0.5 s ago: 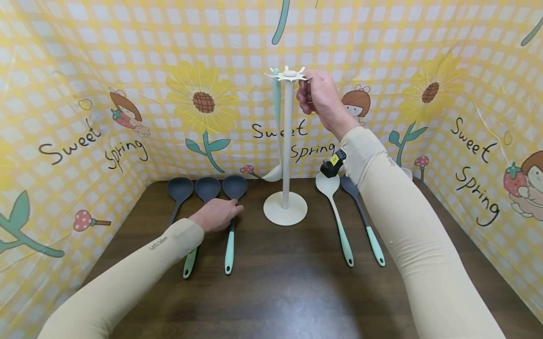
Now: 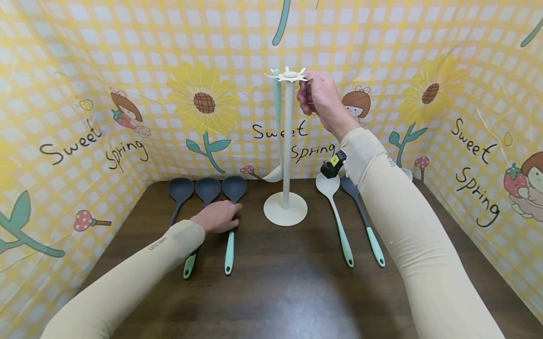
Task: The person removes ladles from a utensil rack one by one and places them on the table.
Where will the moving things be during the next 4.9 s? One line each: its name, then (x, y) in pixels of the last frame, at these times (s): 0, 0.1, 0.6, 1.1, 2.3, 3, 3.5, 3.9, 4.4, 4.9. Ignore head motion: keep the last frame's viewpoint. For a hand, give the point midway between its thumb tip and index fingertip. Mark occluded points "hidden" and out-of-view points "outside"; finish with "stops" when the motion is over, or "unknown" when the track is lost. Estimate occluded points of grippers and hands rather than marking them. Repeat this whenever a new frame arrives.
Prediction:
white ladle with mint handle: (277, 127) (277, 127) (277, 127) (277, 127) (277, 127) (279, 127) (269, 122) (264, 128) (260, 151) (258, 171)
left hand: (229, 218) (228, 219) (226, 220) (228, 217) (268, 146) (271, 141) (265, 137) (259, 144) (256, 163) (251, 180)

